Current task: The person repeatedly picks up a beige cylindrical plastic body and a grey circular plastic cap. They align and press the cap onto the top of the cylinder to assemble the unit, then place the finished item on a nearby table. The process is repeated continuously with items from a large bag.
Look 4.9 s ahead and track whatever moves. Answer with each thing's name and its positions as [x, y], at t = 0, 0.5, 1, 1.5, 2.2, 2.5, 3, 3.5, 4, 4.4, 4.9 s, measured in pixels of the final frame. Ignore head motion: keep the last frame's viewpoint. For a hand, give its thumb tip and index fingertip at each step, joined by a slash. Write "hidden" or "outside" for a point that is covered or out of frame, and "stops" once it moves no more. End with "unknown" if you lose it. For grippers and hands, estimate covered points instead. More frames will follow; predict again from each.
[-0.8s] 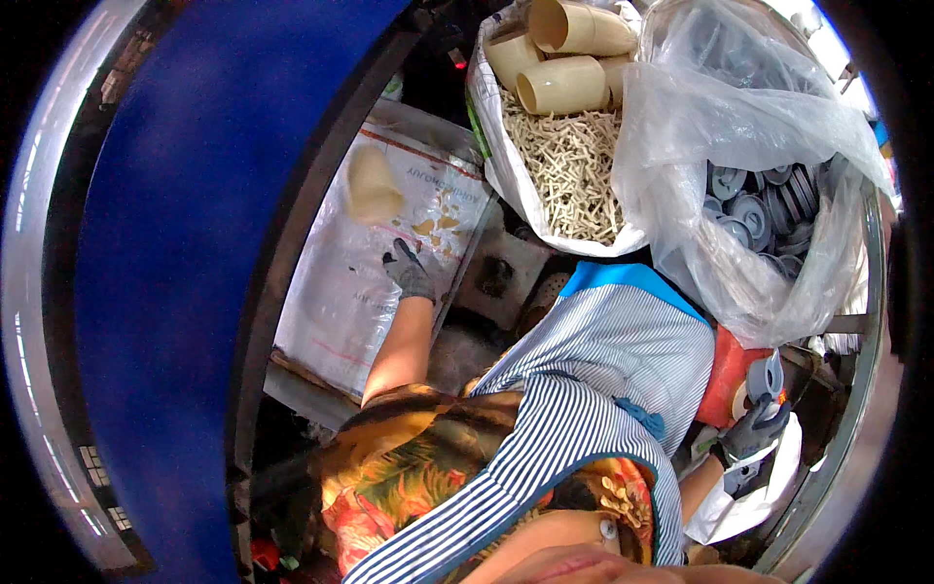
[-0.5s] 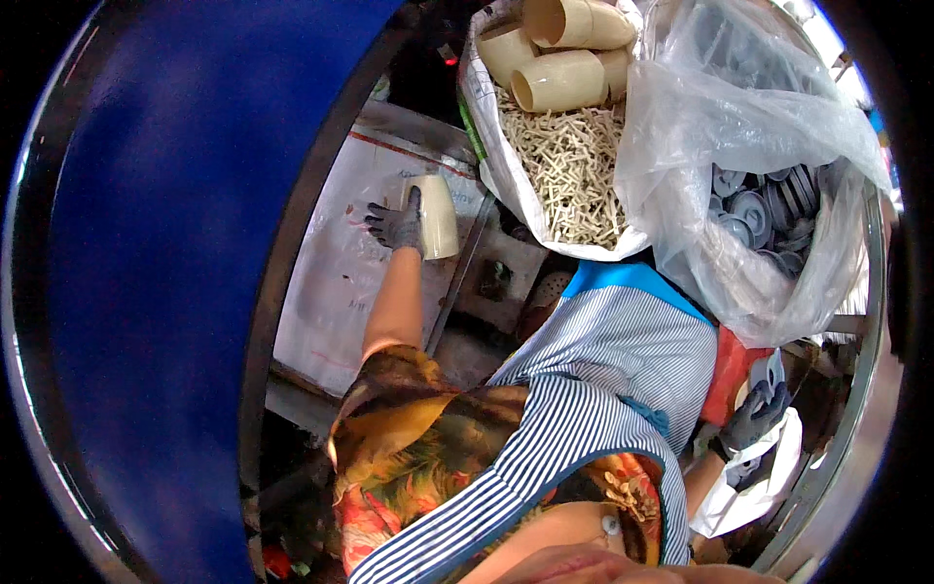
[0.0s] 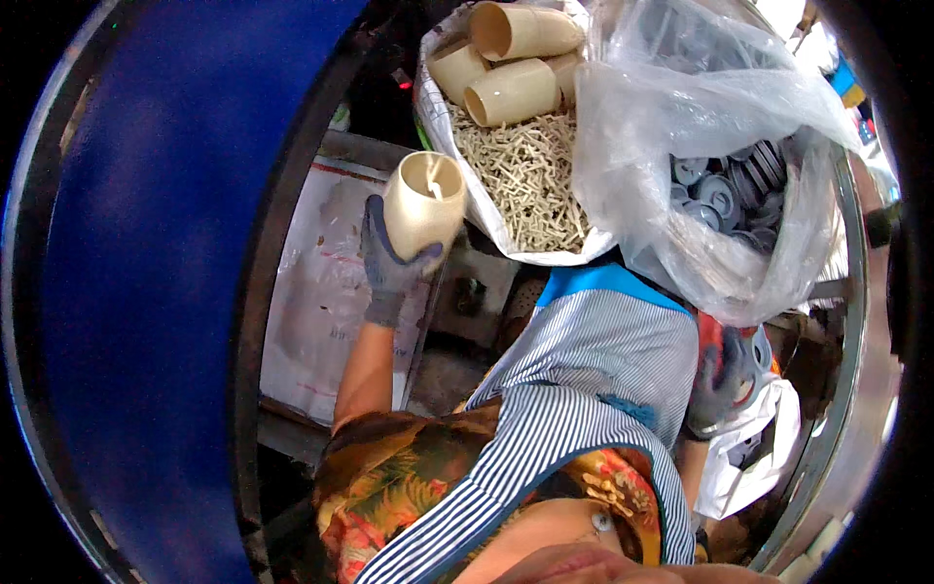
beige cylindrical plastic jug body: [423, 209] [617, 324] [625, 343] [599, 338] [618, 345] [621, 344] [619, 342] [625, 344] [628, 344] [625, 351] [614, 351]
grey jug top with spout and handle: [757, 352] [757, 352] [757, 352] [757, 352] [760, 344] [766, 340] [692, 282] [687, 286] [690, 287] [687, 296] [666, 297]
beige round tool with center hole: hidden [740, 367] [740, 367] [740, 367] [740, 367] [740, 367] [740, 367] [740, 367] [740, 367] [740, 367] [743, 397]
small beige plastic sprue: [433, 177] [621, 287] [623, 277] [624, 268] hidden hidden hidden hidden hidden hidden hidden
left hand: [449, 248]/[392, 196] [576, 355]/[613, 319] [592, 370]/[609, 350] [619, 224]/[619, 248] [631, 273]/[644, 274] [638, 286]/[649, 275] [652, 308]/[671, 285] [660, 243]/[678, 273] [670, 290]/[681, 269] [665, 320]/[684, 283] [655, 296]/[650, 282]
right hand: [702, 351]/[727, 330] [619, 378]/[642, 272] [591, 377]/[642, 310] [594, 386]/[635, 310] [725, 339]/[754, 326] [759, 368]/[764, 370] [717, 308]/[706, 313] [718, 312]/[706, 313] [714, 315]/[705, 312] [705, 321]/[701, 321] [725, 342]/[743, 337]

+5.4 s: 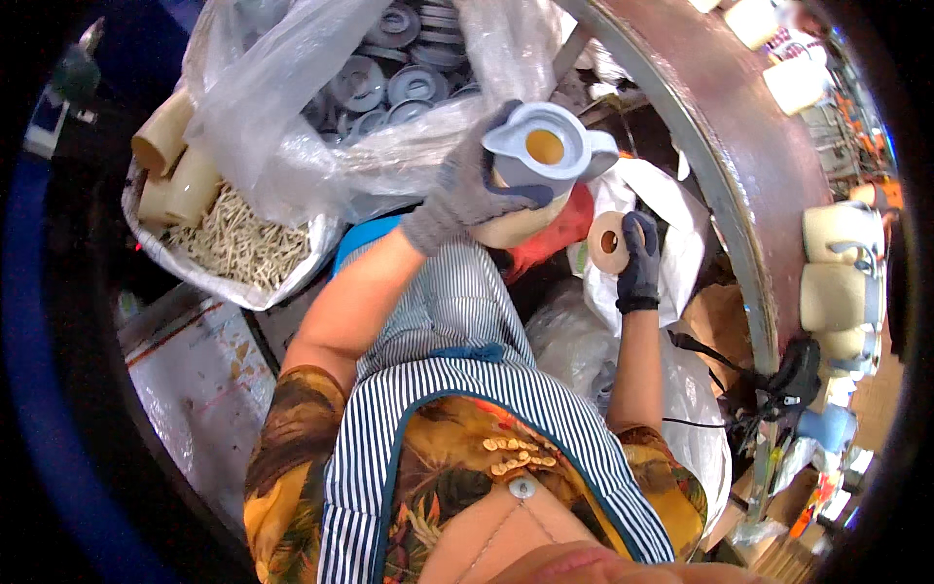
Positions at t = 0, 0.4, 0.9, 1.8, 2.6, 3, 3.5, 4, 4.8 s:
beige cylindrical plastic jug body: [518, 212] [541, 209] [531, 194] [381, 197] [341, 258] [339, 265] [358, 290] [372, 287] [385, 275]
grey jug top with spout and handle: [544, 147] [570, 160] [587, 175] [332, 270] [271, 319] [276, 338] [283, 356] [288, 338] [279, 321]
beige round tool with center hole: [609, 242] [639, 167] [615, 107] [552, 199] stops
grey circular plastic cap: hidden hidden hidden hidden [451, 159] [459, 234] [429, 254] [457, 259] [484, 253]
left hand: [538, 205]/[508, 112] [565, 208]/[548, 126] [543, 137]/[529, 93] [376, 309]/[377, 289] [264, 303]/[255, 291] [262, 321]/[256, 302] [317, 347]/[273, 313] [288, 308]/[287, 288] [299, 304]/[287, 269]
right hand: [633, 224]/[633, 213] [664, 172]/[682, 138] [662, 98]/[657, 76] [497, 156]/[500, 128] [468, 199]/[449, 150] [464, 261]/[453, 220] [434, 263]/[418, 215] [461, 276]/[450, 229] [463, 267]/[455, 230]

